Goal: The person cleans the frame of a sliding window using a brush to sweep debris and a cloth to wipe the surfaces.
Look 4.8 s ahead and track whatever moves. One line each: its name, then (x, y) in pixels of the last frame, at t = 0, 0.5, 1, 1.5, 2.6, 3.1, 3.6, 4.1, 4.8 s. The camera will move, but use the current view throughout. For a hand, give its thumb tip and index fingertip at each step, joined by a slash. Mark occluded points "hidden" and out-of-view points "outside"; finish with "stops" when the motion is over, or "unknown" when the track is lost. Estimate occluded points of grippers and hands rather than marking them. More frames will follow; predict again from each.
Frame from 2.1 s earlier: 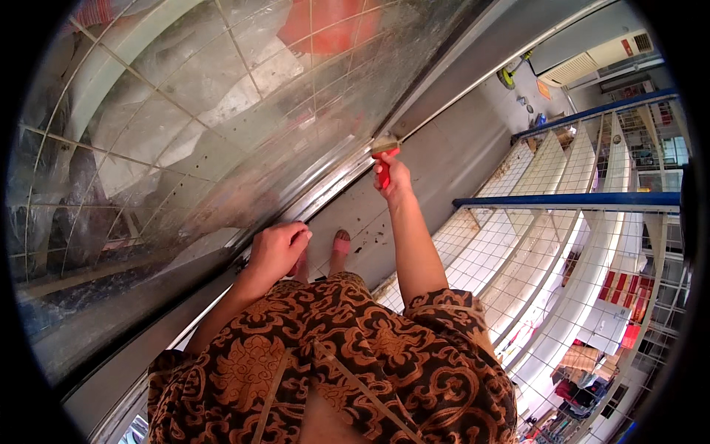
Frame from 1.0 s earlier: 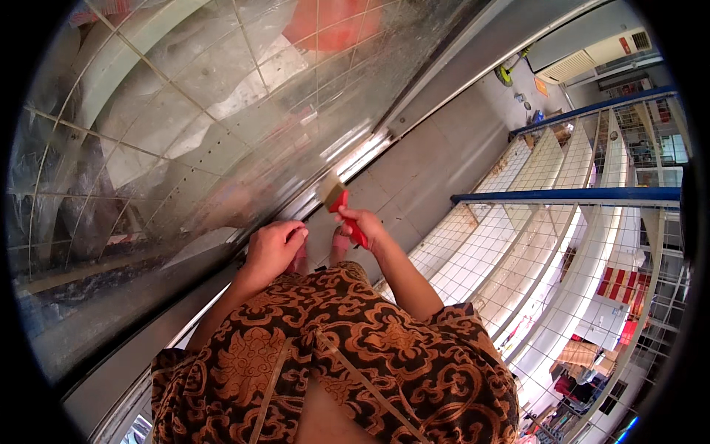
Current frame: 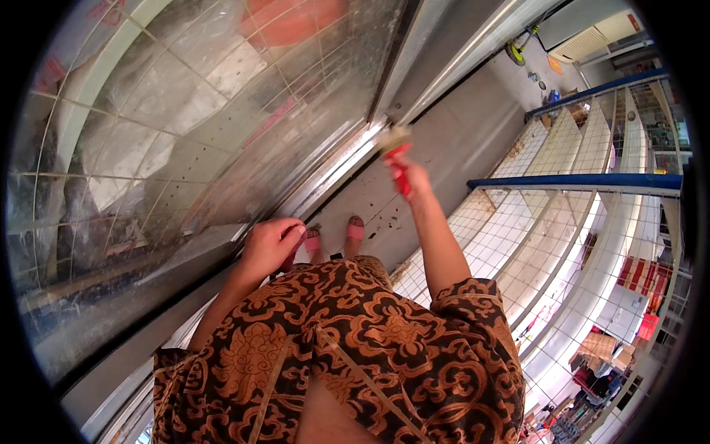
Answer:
red-handled paintbrush: (397, 157) (422, 152) (405, 184) (425, 239) (415, 231) (397, 227) (414, 182) (432, 170) (415, 164)
pink cloth: (291, 231) (295, 244) (302, 172) (356, 148) (316, 192) (265, 258) (260, 257) (275, 249) (342, 229)
left hand: (300, 230)/(300, 224) (301, 254)/(300, 226) (343, 182)/(361, 158) (374, 159)/(382, 138) (318, 217)/(321, 197) (271, 278)/(267, 255) (272, 257)/(260, 247) (276, 249)/(274, 244) (330, 225)/(339, 222)
right hand: (400, 155)/(392, 163) (413, 153)/(405, 159) (404, 184)/(395, 191) (422, 240)/(414, 245) (413, 232)/(404, 237) (395, 227)/(389, 235) (414, 184)/(410, 194) (431, 176)/(431, 185) (413, 183)/(413, 175)

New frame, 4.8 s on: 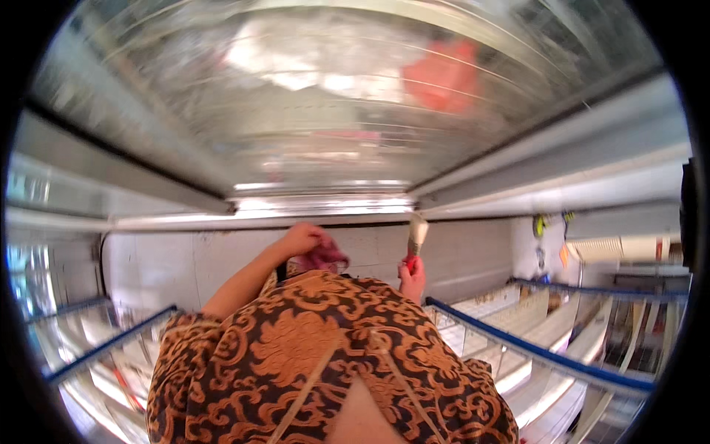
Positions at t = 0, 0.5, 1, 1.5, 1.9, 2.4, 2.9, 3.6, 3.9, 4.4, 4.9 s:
red-handled paintbrush: (414, 251) (489, 180) (475, 186) (267, 184) (181, 191) (305, 237) (263, 230) (267, 227) (344, 218) (300, 217) (292, 212)
pink cloth: (323, 253) (283, 243) (273, 251) (252, 256) (237, 259) (219, 263) (214, 255) (221, 258) (222, 255) (222, 248) (222, 248)
metal-framed sliding glass window panel: (327, 94) (327, 94) (290, 88) (135, 121) (98, 173) (117, 172) stops
left hand: (317, 243)/(325, 246) (271, 243)/(279, 243) (261, 254)/(271, 254) (261, 250)/(272, 252) (247, 254)/(257, 255) (215, 267)/(221, 269) (205, 263)/(211, 264) (209, 264)/(216, 264) (210, 262)/(217, 262) (208, 257)/(216, 257) (209, 254)/(216, 254)
right hand: (402, 263)/(405, 258) (460, 178)/(478, 171) (436, 181)/(453, 174) (262, 209)/(257, 173) (191, 218)/(178, 174) (305, 237)/(297, 251) (260, 227)/(252, 240) (277, 222)/(269, 231) (343, 210)/(334, 219) (301, 212)/(294, 223) (294, 204)/(287, 214)

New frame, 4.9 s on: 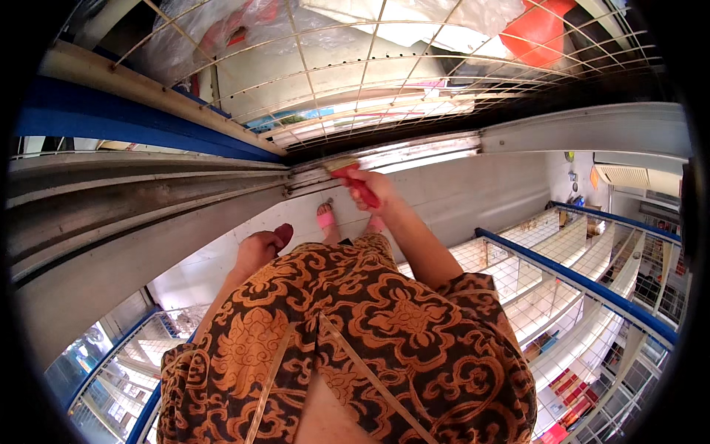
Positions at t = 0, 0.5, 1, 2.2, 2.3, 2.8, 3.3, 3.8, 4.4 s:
red-handled paintbrush: (352, 178) (327, 185) (385, 180) (443, 158) (451, 157) (450, 156) (459, 142) (459, 150) (461, 171)
pink cloth: (282, 235) (279, 236) (277, 238) (289, 226) (290, 226) (290, 232) (286, 230) (283, 230) (297, 229)
left hand: (269, 247)/(277, 244) (267, 248)/(275, 245) (267, 246)/(275, 245) (275, 234)/(285, 233) (276, 234)/(285, 232) (275, 239)/(283, 238) (272, 237)/(281, 235) (267, 238)/(276, 237) (282, 240)/(291, 238)
right hand: (352, 169)/(347, 181) (330, 182)/(327, 194) (394, 176)/(387, 184) (446, 152)/(438, 158) (456, 153)/(449, 157) (442, 151)/(435, 153) (458, 137)/(451, 136) (457, 146)/(448, 145) (452, 170)/(447, 175)

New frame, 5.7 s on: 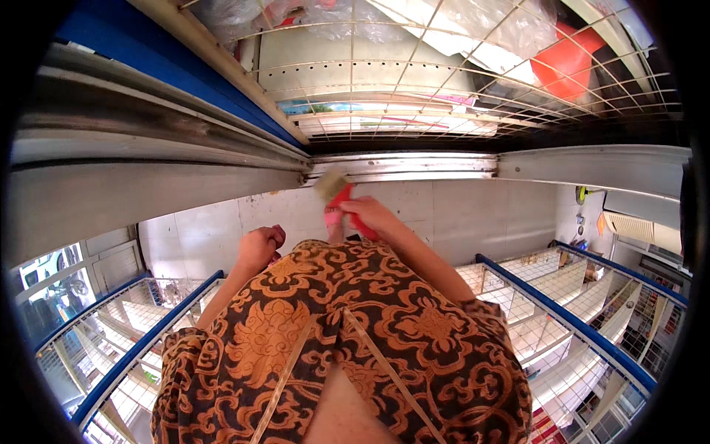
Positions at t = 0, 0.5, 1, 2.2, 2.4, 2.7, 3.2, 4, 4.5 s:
red-handled paintbrush: (343, 200) (334, 184) (375, 181) (466, 176) (479, 165) (477, 162) (484, 172) (466, 183) (467, 205)
pink cloth: (276, 236) (279, 235) (284, 231) (324, 216) (317, 215) (306, 217) (324, 215) (346, 212) (326, 209)
left hand: (270, 237)/(278, 237) (273, 236)/(281, 236) (278, 236)/(286, 234) (308, 224)/(318, 222) (302, 223)/(311, 221) (286, 227)/(297, 224) (304, 223)/(317, 220) (326, 223)/(342, 216) (308, 218)/(315, 187)
right hand: (350, 198)/(348, 209) (334, 185)/(331, 199) (380, 179)/(376, 191) (471, 172)/(464, 165) (484, 166)/(480, 157) (484, 166)/(483, 156) (485, 178)/(479, 172) (474, 186)/(468, 185) (467, 206)/(458, 212)

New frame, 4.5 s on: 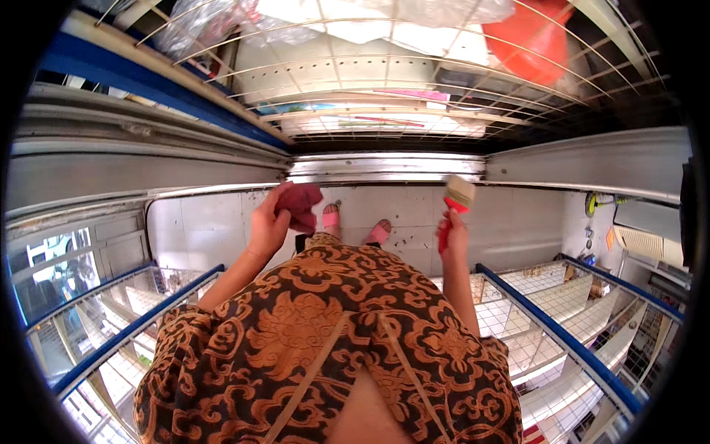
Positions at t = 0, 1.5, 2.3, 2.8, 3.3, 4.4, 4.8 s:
red-handled paintbrush: (454, 208) (462, 250) (469, 246) (482, 264) (472, 236) (490, 260) (492, 257)
pink cloth: (300, 204) (395, 167) (310, 172) (398, 169) (326, 212) (318, 197) (401, 181)
left hand: (283, 212)/(289, 183) (400, 184)/(412, 172) (311, 186)/(312, 174) (391, 185)/(404, 174) (303, 198)/(299, 188) (307, 189)/(303, 183) (423, 194)/(422, 184)
right hand: (453, 209)/(444, 214) (462, 254)/(455, 262) (468, 251)/(462, 256) (479, 268)/(472, 275) (470, 241)/(466, 247) (487, 266)/(482, 273) (490, 265)/(485, 273)

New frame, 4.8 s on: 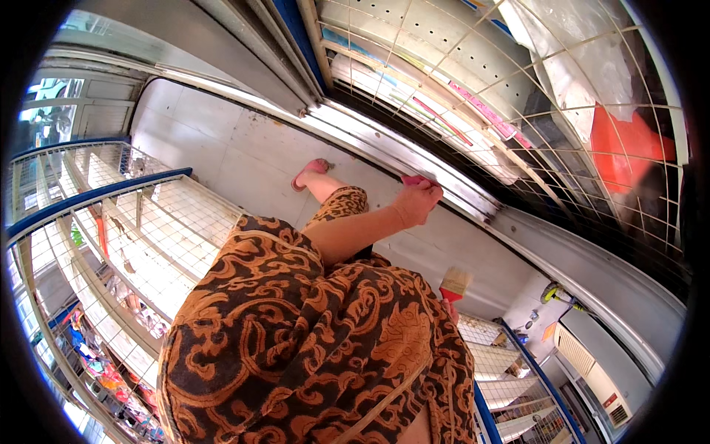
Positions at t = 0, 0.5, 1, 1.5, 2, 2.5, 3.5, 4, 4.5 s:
red-handled paintbrush: (450, 294) (436, 296) (446, 297) (487, 234) (470, 243) (425, 227) (448, 228) (473, 235) (477, 247)
pink cloth: (415, 181) (313, 156) (457, 222) (453, 237) (411, 228) (316, 141) (331, 122) (330, 111) (319, 115)
left hand: (427, 204)/(432, 196) (362, 173)/(372, 164) (447, 204)/(458, 198) (443, 234)/(466, 229) (392, 231)/(401, 210) (320, 133)/(322, 116) (359, 143)/(372, 129) (331, 130)/(340, 110) (345, 122)/(350, 114)
right hand: (445, 300)/(437, 304) (435, 304)/(427, 308) (434, 301)/(433, 302) (459, 247)/(466, 243) (445, 254)/(456, 248) (408, 245)/(419, 237) (428, 245)/(435, 241) (455, 253)/(460, 249) (458, 264)/(463, 262)

